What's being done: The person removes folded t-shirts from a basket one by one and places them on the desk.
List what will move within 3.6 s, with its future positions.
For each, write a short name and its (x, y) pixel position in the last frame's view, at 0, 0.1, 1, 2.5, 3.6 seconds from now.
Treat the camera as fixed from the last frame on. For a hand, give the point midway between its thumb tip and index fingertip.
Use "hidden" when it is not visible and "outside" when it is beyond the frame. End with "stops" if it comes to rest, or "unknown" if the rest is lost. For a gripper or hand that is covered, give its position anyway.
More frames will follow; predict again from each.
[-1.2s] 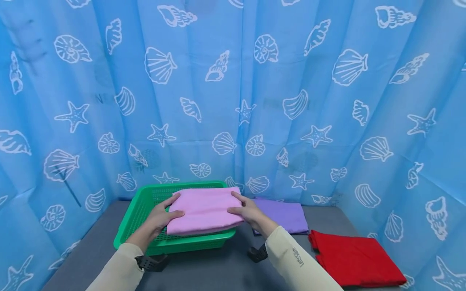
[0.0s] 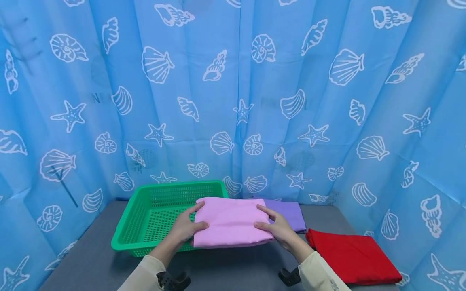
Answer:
folded pink t-shirt: (232, 222) (233, 223) (249, 230) (283, 249) (284, 255)
left hand: (210, 214) (211, 215) (228, 220) (260, 238) (261, 245)
right hand: (260, 214) (262, 215) (280, 221) (314, 243) (316, 251)

